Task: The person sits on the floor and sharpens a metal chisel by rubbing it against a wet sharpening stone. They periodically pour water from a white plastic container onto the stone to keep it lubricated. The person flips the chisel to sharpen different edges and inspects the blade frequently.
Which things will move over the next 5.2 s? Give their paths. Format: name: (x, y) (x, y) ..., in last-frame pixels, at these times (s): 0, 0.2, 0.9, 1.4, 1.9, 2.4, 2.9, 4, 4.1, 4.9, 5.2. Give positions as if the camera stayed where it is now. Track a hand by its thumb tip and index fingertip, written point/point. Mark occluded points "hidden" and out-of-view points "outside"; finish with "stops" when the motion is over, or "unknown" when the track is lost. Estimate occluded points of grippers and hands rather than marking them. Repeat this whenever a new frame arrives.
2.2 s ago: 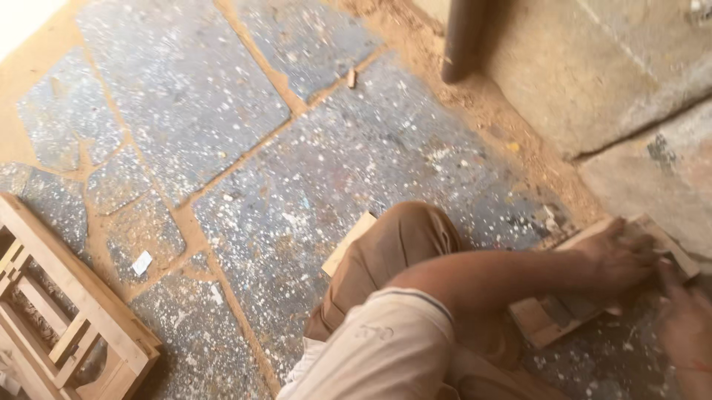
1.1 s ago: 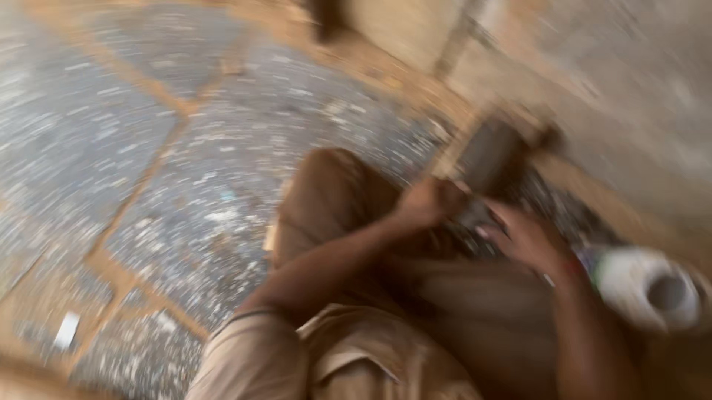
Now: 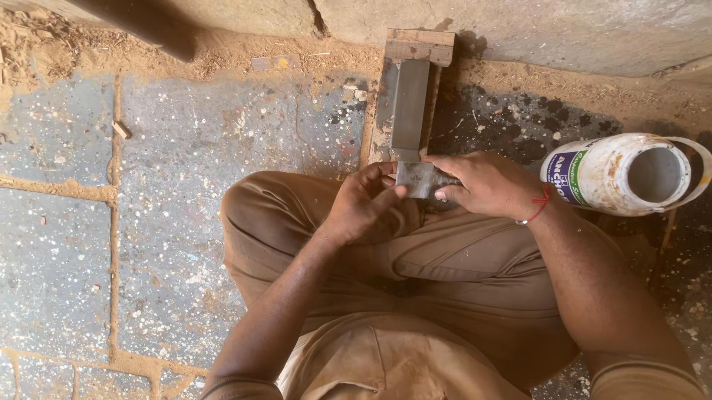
wide metal chisel with wooden handle: (428, 181) (425, 182) (426, 186) (427, 186) (426, 189) (426, 198) (420, 188) (417, 131) (419, 127) (424, 110) (424, 86)
left hand: (402, 193)/(400, 181) (394, 177)/(398, 176) (399, 201)/(400, 166) (389, 186)/(394, 192) (395, 189)/(400, 199) (400, 195)/(415, 177) (396, 174)/(399, 173) (392, 138)/(383, 131) (407, 160)/(398, 127) (418, 176)/(412, 113) (420, 157)/(414, 99)
right hand: (436, 195)/(423, 156) (433, 197)/(420, 159) (436, 203)/(413, 164) (440, 194)/(438, 209) (440, 191)/(435, 208) (437, 202)/(434, 221) (426, 187)/(436, 195) (439, 143)/(409, 126) (442, 145)/(411, 127) (451, 130)/(416, 108) (454, 121)/(425, 101)

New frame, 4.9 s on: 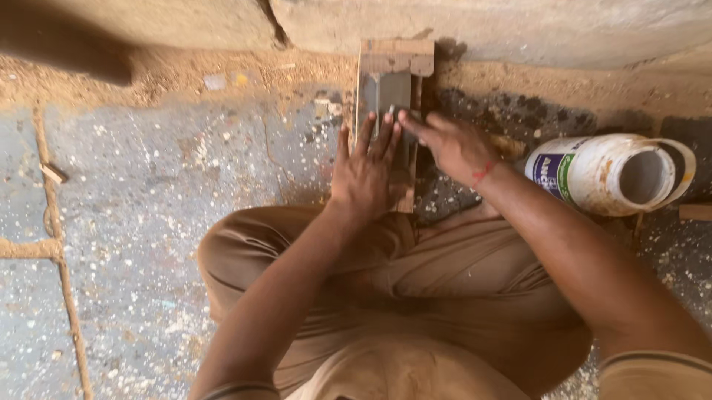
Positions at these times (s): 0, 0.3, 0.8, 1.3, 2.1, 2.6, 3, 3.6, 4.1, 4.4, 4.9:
wide metal chisel with wooden handle: (412, 124) (409, 97) (421, 91) (417, 89) (408, 102) (408, 78) (420, 79) (416, 77) (411, 87) (407, 128) (407, 116)
left hand: (415, 201)/(401, 131) (415, 180)/(401, 115) (416, 176)/(414, 100) (416, 164)/(412, 91) (402, 181)/(396, 123) (413, 167)/(402, 88) (412, 175)/(412, 103) (411, 161)/(404, 88) (403, 171)/(394, 102) (409, 192)/(400, 127) (394, 185)/(397, 122)
right hand: (440, 141)/(401, 120) (441, 129)/(409, 109) (451, 134)/(425, 101) (450, 116)/(409, 91) (421, 121)/(419, 99) (432, 111)/(393, 91) (446, 116)/(407, 88) (450, 99)/(405, 81) (437, 102)/(390, 78) (440, 138)/(396, 120) (436, 137)/(412, 116)

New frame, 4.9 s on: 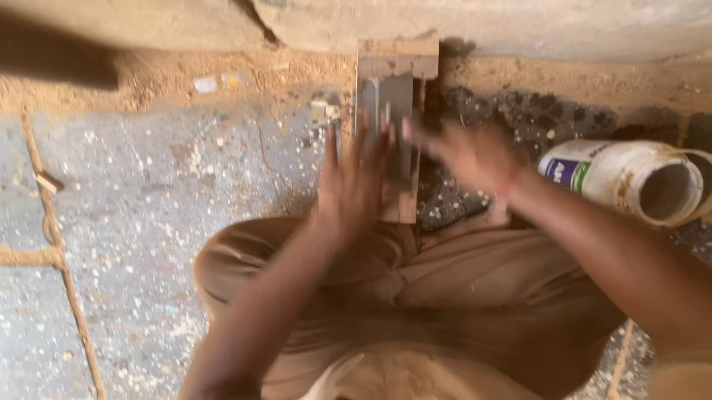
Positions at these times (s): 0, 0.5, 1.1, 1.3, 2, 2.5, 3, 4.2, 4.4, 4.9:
wide metal chisel with wooden handle: (409, 127) (419, 117) (420, 82) (416, 167) (413, 84) (410, 82) (416, 74) (418, 159) (416, 100) (438, 214)
left hand: (396, 202)/(399, 135) (413, 189)/(409, 126) (418, 167)/(407, 87) (402, 242)/(400, 169) (409, 176)/(404, 107) (401, 176)/(392, 101) (411, 169)/(411, 89) (409, 243)/(409, 166) (408, 186)/(411, 110) (419, 233)/(397, 180)
right hand: (440, 147)/(415, 123) (444, 155)/(432, 112) (454, 109)/(413, 87) (450, 174)/(404, 164) (458, 120)/(403, 100) (455, 112)/(402, 95) (460, 106)/(405, 84) (452, 173)/(406, 161) (460, 128)/(407, 111) (461, 218)/(448, 207)

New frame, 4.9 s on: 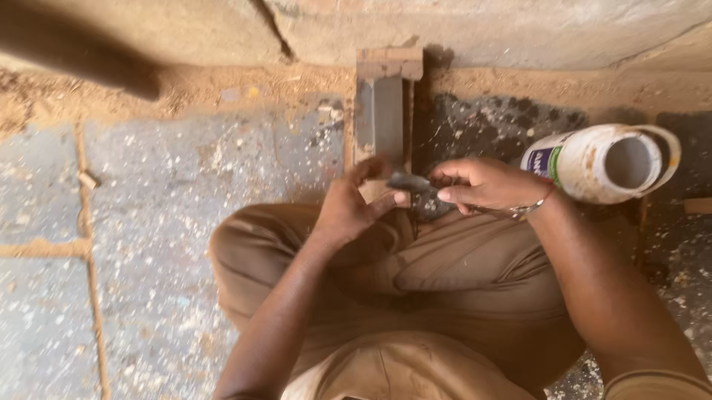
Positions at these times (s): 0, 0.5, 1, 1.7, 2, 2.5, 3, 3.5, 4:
wide metal chisel with wooden handle: (421, 186) (422, 205) (425, 209) (425, 210) (427, 215) (432, 210) (438, 224) (434, 221) (429, 205)
left hand: (402, 196)/(384, 154) (404, 220)/(391, 208) (393, 198)/(385, 212) (393, 207)/(396, 207) (400, 226)/(403, 193) (394, 216)/(397, 218) (410, 218)/(405, 234) (406, 207)/(409, 226) (399, 221)/(399, 213)
right hand: (442, 190)/(432, 186) (443, 208)/(432, 198) (445, 216)/(442, 212) (445, 213)/(431, 204) (448, 236)/(428, 207) (450, 220)/(458, 239) (455, 229)/(465, 248) (452, 223)/(459, 244) (445, 212)/(451, 228)

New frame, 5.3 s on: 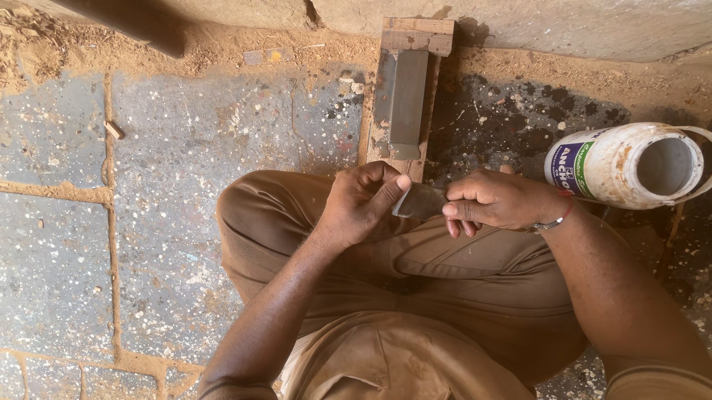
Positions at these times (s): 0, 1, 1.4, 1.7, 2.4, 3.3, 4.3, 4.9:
wide metal chisel with wooden handle: (431, 202) (425, 182) (423, 179) (416, 175) (427, 100) (429, 103) (414, 106) (423, 102)
left hand: (407, 186)/(403, 192) (389, 198)/(398, 166) (383, 167)/(393, 164) (382, 174)/(387, 154) (364, 113)/(379, 114) (403, 96)/(418, 96) (395, 106)/(386, 104) (398, 164)/(416, 117)
right hand: (445, 210)/(460, 226) (438, 191)/(426, 158) (432, 185)/(424, 151) (437, 168)/(429, 148) (661, 163)/(657, 155) (418, 86)/(422, 91) (417, 131)/(418, 90) (431, 122)/(421, 90)

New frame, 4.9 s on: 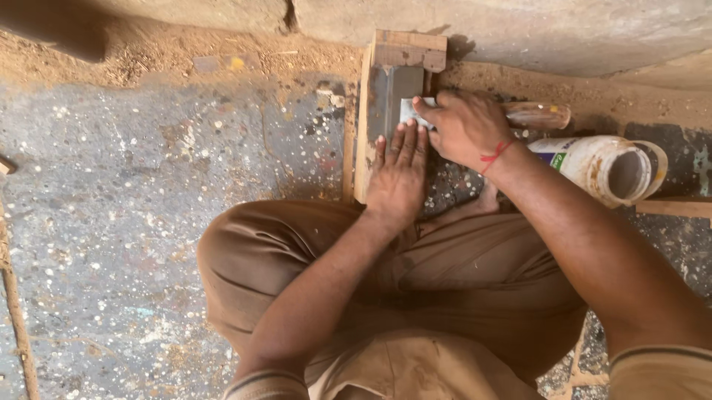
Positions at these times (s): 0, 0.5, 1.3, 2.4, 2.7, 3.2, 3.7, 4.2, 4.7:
wide metal chisel with wooden handle: (426, 112) (427, 102) (434, 141) (435, 82) (436, 146) (431, 132) (433, 140) (438, 144) (421, 116)
left hand: (400, 176)/(419, 128) (453, 184)/(425, 95) (449, 223)/(426, 145) (441, 184)/(429, 102) (441, 227)/(426, 150) (452, 215)/(423, 140) (445, 223)/(425, 141) (456, 221)/(438, 132) (451, 212)/(419, 146)
right hand: (435, 134)/(421, 100) (433, 117)/(421, 95) (437, 145)/(427, 116) (437, 120)/(431, 86) (440, 156)/(431, 125) (431, 139)/(418, 108) (437, 149)/(426, 119) (438, 157)/(427, 121) (431, 131)/(411, 104)

